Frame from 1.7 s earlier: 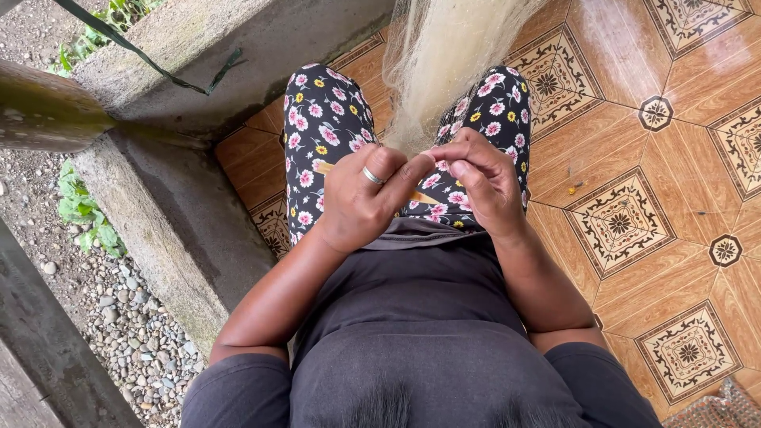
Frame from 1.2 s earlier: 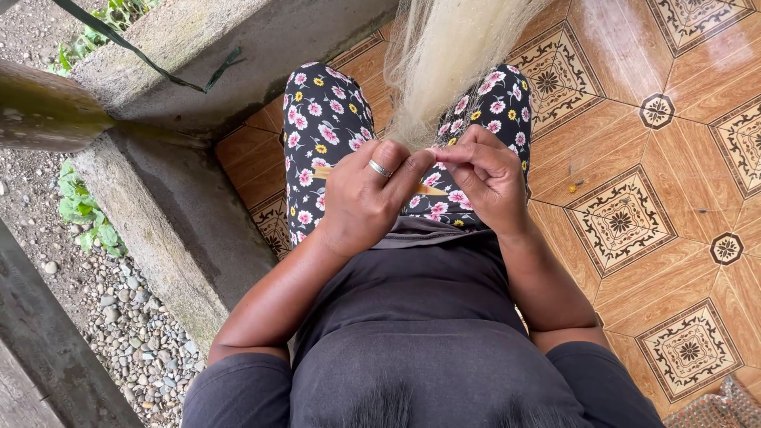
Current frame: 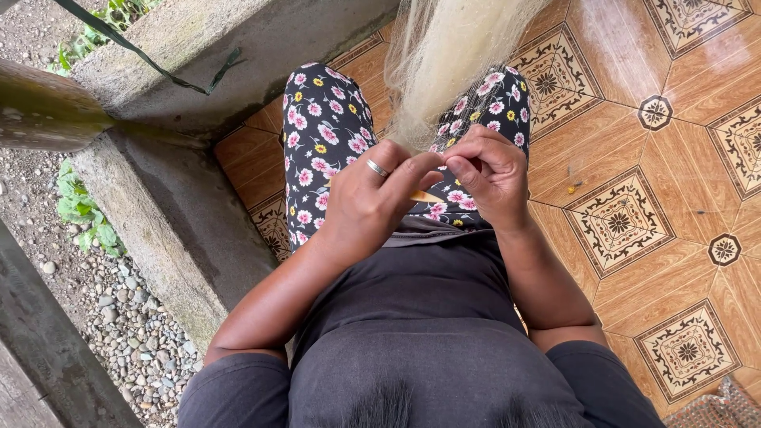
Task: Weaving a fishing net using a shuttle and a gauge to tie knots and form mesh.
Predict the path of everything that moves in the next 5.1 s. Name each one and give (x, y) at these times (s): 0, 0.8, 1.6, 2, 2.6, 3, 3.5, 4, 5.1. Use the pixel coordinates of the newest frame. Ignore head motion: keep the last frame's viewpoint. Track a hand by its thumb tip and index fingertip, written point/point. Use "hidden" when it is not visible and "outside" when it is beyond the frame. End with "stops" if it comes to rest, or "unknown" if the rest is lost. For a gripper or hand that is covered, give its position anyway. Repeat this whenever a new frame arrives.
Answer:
wooden netting shuttle: (386, 190) (374, 236) (384, 187) (389, 187) (414, 173) (440, 172) (467, 239) (415, 190) (402, 205)
pale fishing net: (449, 59) (440, 63) (454, 58) (459, 55) (461, 49) (463, 44) (464, 45) (460, 46) (457, 60)
left hand: (431, 168)/(436, 157) (410, 237)/(410, 234) (415, 177)/(436, 158) (431, 176)/(435, 172) (450, 164)/(468, 144) (469, 167)/(481, 167) (474, 276)/(485, 242) (428, 231)/(452, 210) (418, 214)/(406, 201)
right hand: (449, 159)/(438, 161) (457, 152)/(446, 158) (468, 162)/(462, 173) (466, 170)/(460, 180) (454, 172)/(446, 175) (447, 179)/(443, 179) (438, 166)/(432, 172) (460, 158)/(454, 169) (464, 162)/(461, 170)

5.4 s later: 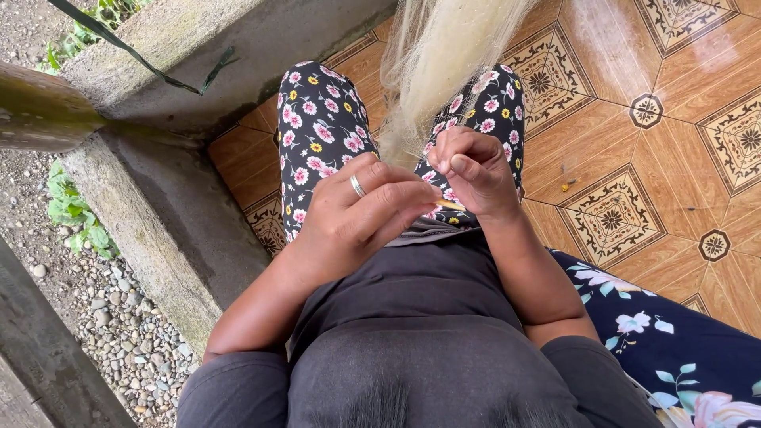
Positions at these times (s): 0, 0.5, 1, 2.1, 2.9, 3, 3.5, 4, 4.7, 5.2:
wooden netting shuttle: (398, 202) (392, 192) (403, 193) (374, 210) (375, 228) (379, 228) (381, 189) (392, 184) (497, 254) (410, 230)
pale fishing net: (445, 59) (445, 59) (456, 50) (462, 40) (463, 37) (464, 37) (461, 37) (465, 39) (465, 39) (457, 46)
left hand: (430, 203)/(433, 192) (418, 182)/(413, 185) (436, 188)/(457, 153) (420, 212)/(409, 161) (418, 219)/(420, 223) (423, 228)/(430, 206) (422, 180)/(433, 171) (429, 175)/(446, 164) (513, 297)/(529, 299) (434, 243)/(429, 218)
right hand: (454, 162)/(451, 169) (449, 161)/(446, 170) (446, 159)/(445, 167) (447, 151)/(437, 158) (441, 160)/(436, 167) (449, 157)/(442, 165) (472, 165)/(462, 176) (458, 171)/(451, 179) (448, 172)/(444, 176) (450, 168)/(442, 177)

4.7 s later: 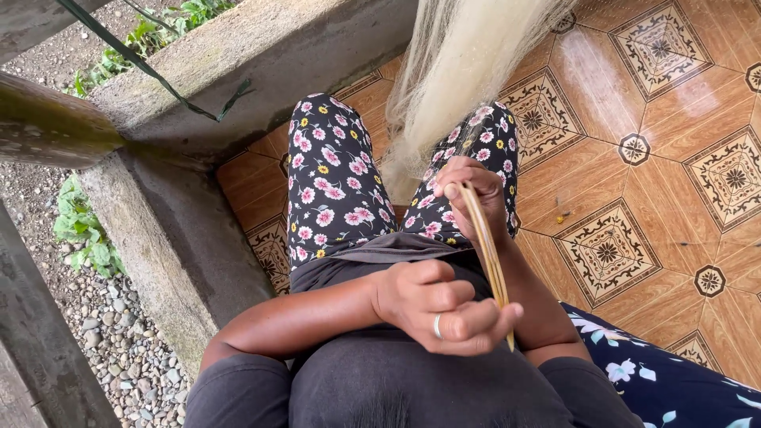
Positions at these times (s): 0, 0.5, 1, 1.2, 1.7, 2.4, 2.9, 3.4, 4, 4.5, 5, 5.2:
wooden netting shuttle: (491, 264) (410, 241) (403, 254) (404, 261) (399, 282) (398, 219) (307, 194) (352, 244) (382, 247) (395, 232) (362, 238) (352, 192)
pale fishing net: (460, 74) (453, 79) (448, 85) (448, 87) (449, 91) (454, 89) (453, 84) (456, 79) (457, 75) (456, 73) (466, 73) (470, 75)
left hand: (506, 304)/(520, 305) (432, 254)/(428, 229) (425, 211)/(410, 171) (430, 216)/(418, 176) (424, 228)/(415, 205) (376, 177)/(388, 169) (301, 193)/(329, 166) (395, 247)/(356, 263) (444, 271)/(414, 265) (444, 232)/(420, 235) (387, 231)/(410, 213) (377, 174)/(386, 150)
right hand: (445, 191)/(441, 194) (447, 187)/(439, 196) (454, 192)/(447, 201) (453, 191)/(447, 202) (445, 202)/(440, 213) (443, 202)/(438, 208) (446, 193)/(440, 199) (450, 185)/(442, 191) (445, 185)/(436, 190) (447, 184)/(446, 190) (462, 205)/(468, 208) (475, 207)/(478, 210)

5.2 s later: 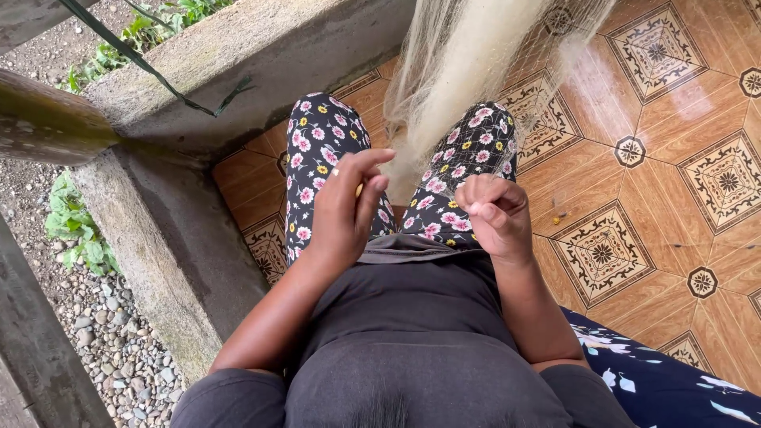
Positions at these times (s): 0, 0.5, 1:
wooden netting shuttle: (357, 194) (417, 183) (382, 165)
left hand: (382, 175)/(392, 151) (459, 201)/(453, 169) (410, 164)/(407, 162)
right hand: (479, 210)/(481, 212) (479, 212)/(479, 212) (468, 180)/(465, 172)

